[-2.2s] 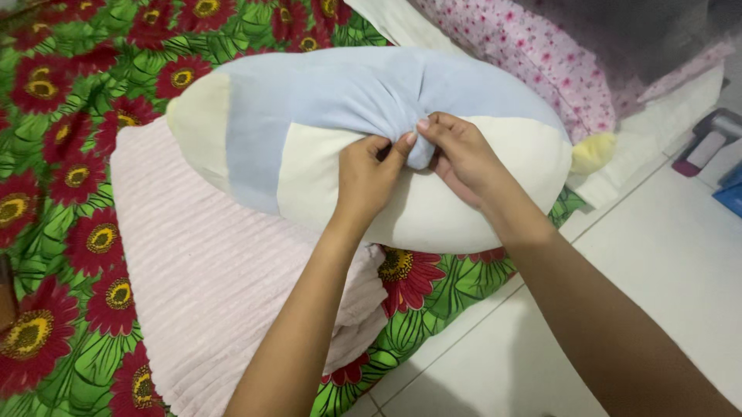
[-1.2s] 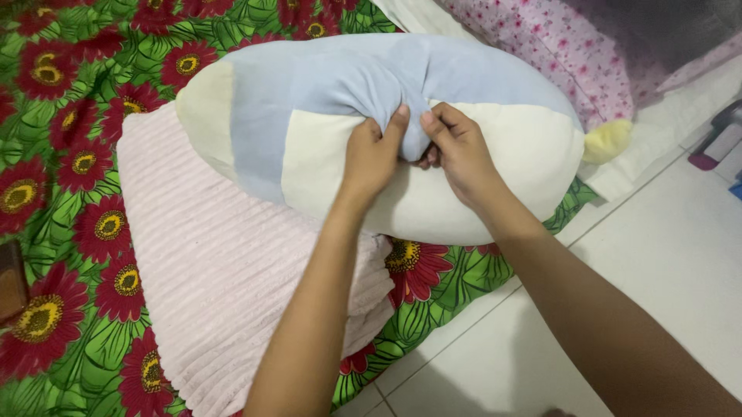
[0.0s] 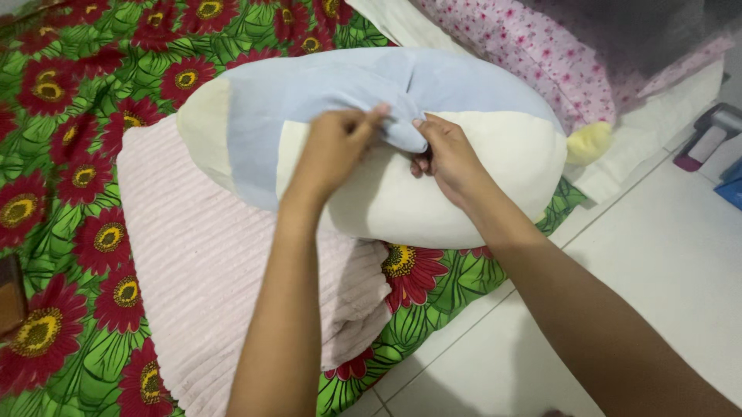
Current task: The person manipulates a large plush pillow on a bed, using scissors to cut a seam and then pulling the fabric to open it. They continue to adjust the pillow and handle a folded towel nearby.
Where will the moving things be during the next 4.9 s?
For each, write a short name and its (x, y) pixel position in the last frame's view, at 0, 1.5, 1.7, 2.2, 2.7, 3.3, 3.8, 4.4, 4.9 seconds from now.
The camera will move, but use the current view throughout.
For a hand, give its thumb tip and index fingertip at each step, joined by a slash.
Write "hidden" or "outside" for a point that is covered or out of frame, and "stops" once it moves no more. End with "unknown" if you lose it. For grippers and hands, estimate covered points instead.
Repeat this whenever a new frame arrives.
blue and white penguin plush pillow: (378, 146) (381, 153) (380, 156) (380, 160) (382, 155) (371, 164) (371, 159) (369, 153) (368, 154)
left hand: (383, 111)/(374, 140) (356, 135)/(342, 136) (380, 146)/(353, 137) (378, 194)/(349, 79) (354, 147)/(346, 118) (390, 175)/(345, 116) (376, 144)/(358, 138) (382, 150)/(370, 76) (378, 106)/(367, 113)
right hand: (419, 121)/(406, 135) (398, 187)/(402, 81) (400, 176)/(414, 92) (421, 142)/(409, 137) (418, 158)/(407, 101) (392, 145)/(397, 110) (370, 146)/(379, 114) (391, 146)/(392, 97) (394, 122)/(390, 113)

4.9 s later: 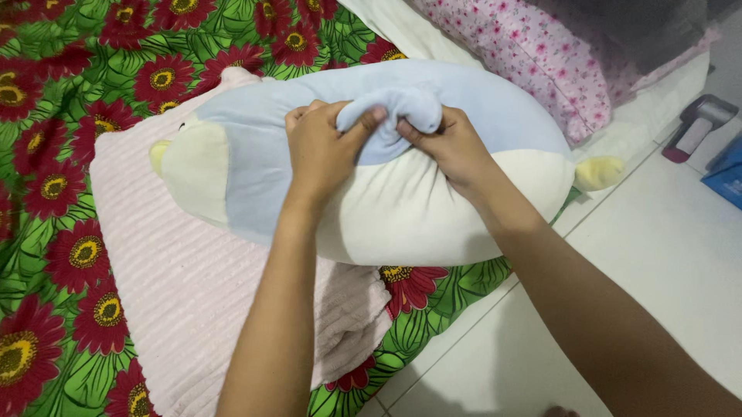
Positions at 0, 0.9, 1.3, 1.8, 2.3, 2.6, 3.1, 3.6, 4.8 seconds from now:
left hand: (384, 114)/(371, 119) (318, 123)/(313, 114) (333, 219)/(290, 110) (360, 227)/(326, 140) (382, 238)/(354, 162) (384, 201)/(337, 137) (348, 148)/(342, 117) (368, 140)/(348, 113) (403, 173)/(389, 124)
right hand: (400, 128)/(395, 118) (448, 164)/(414, 115) (454, 204)/(423, 97) (403, 211)/(381, 133) (376, 176)/(378, 162) (373, 167)/(368, 139) (386, 180)/(369, 143) (389, 141)/(380, 141) (401, 219)/(372, 117)

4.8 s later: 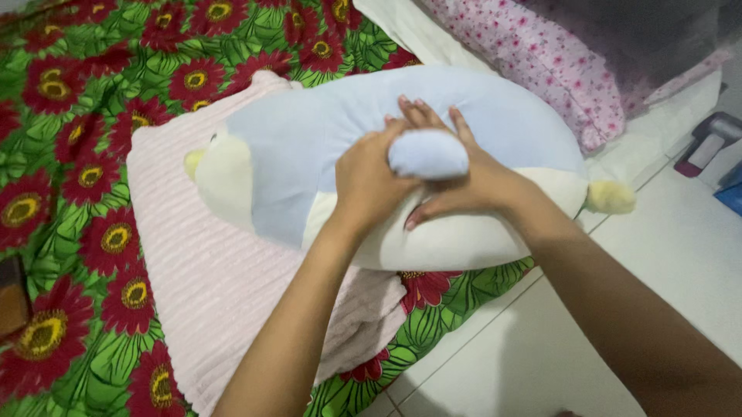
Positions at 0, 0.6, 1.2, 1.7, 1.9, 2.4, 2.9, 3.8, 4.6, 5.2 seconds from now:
left hand: (422, 178)/(410, 131) (331, 229)/(305, 113) (337, 163)/(321, 170) (367, 168)/(368, 139) (365, 161)/(358, 145) (382, 157)/(383, 131) (389, 136)/(365, 130) (408, 117)/(398, 110) (416, 111)/(406, 110) (427, 110)/(417, 92)
right hand: (417, 223)/(394, 123) (397, 159)/(387, 153) (375, 195)/(380, 148) (391, 164)/(389, 138) (391, 174)/(389, 146) (407, 143)/(408, 131) (392, 158)/(385, 137) (430, 126)/(428, 97) (431, 121)/(420, 113) (443, 124)/(440, 97)

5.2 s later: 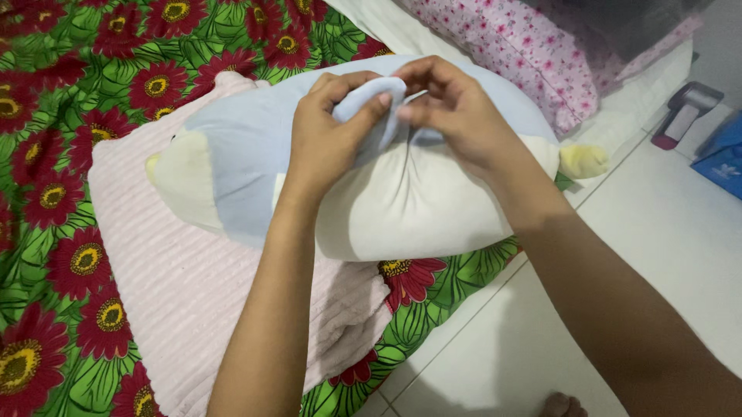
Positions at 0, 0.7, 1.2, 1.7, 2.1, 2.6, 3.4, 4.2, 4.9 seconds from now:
left hand: (386, 99)/(376, 80) (391, 109)/(383, 87) (396, 119)/(391, 105) (396, 123)/(392, 109) (398, 119)/(387, 107) (401, 124)/(393, 111) (400, 121)/(392, 106) (397, 110)/(388, 106) (393, 109)/(386, 101)
right hand: (403, 113)/(399, 84) (415, 98)/(408, 94) (416, 112)/(415, 99) (410, 122)/(416, 111) (415, 115)/(413, 103) (418, 119)/(412, 114) (408, 127)/(409, 115) (411, 104)/(410, 109) (400, 118)/(412, 121)

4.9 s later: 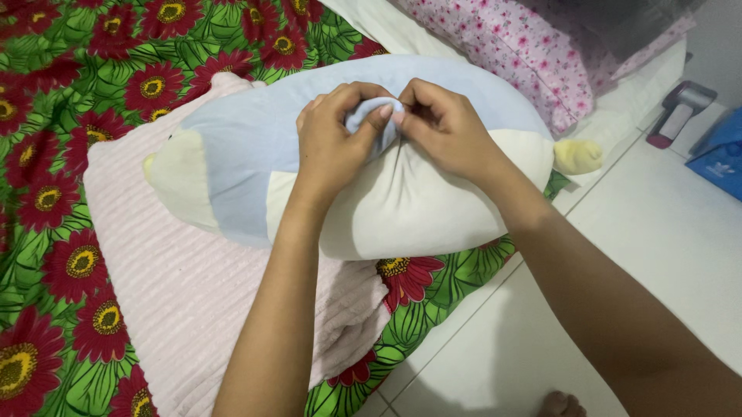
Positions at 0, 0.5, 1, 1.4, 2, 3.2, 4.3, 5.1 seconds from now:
blue and white penguin plush pillow: (357, 158) (357, 157) (357, 158) (357, 158) (355, 160) (352, 154) (365, 168) (457, 174)
left hand: (389, 109)/(381, 102) (387, 101)/(382, 98) (359, 78)/(352, 63) (397, 121)/(385, 94) (364, 91)/(358, 93) (361, 130)/(333, 103) (316, 83)/(332, 120) (363, 129)/(325, 107)
right hand: (395, 119)/(408, 121) (394, 107)/(416, 129) (413, 98)/(431, 111) (403, 114)/(431, 116) (388, 107)/(399, 112) (402, 99)/(401, 45) (416, 157)/(411, 137) (377, 247)/(375, 241)

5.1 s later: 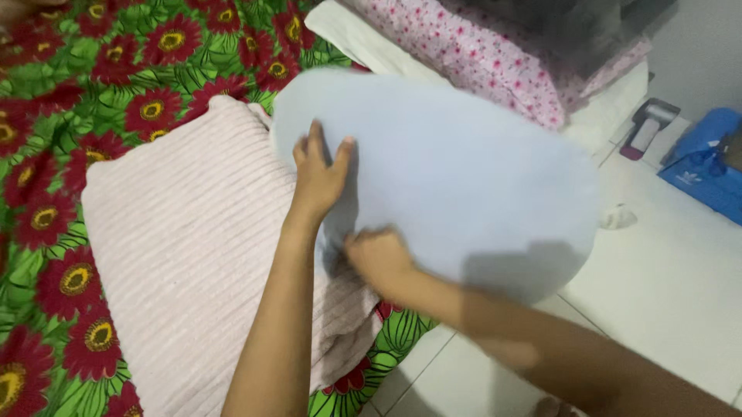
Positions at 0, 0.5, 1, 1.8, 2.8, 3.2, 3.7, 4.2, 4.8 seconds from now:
blue and white penguin plush pillow: (438, 183) (432, 215) (437, 218) (430, 204) (458, 203) stops
left hand: (349, 139)/(314, 121) (386, 150)/(361, 126) (397, 173)/(362, 144) (348, 177)/(314, 156) (294, 151)/(297, 142) (198, 153)/(202, 144) (196, 148)/(167, 141) (205, 165)/(178, 149) (204, 165)/(181, 150)
right hand: (365, 251)/(363, 246) (413, 166)/(391, 154) (401, 165)/(409, 125) (464, 124)/(462, 121) (391, 135)/(389, 122) (285, 82)/(282, 85) (256, 92)/(256, 97) (241, 96)/(252, 99) (202, 95)/(209, 101)

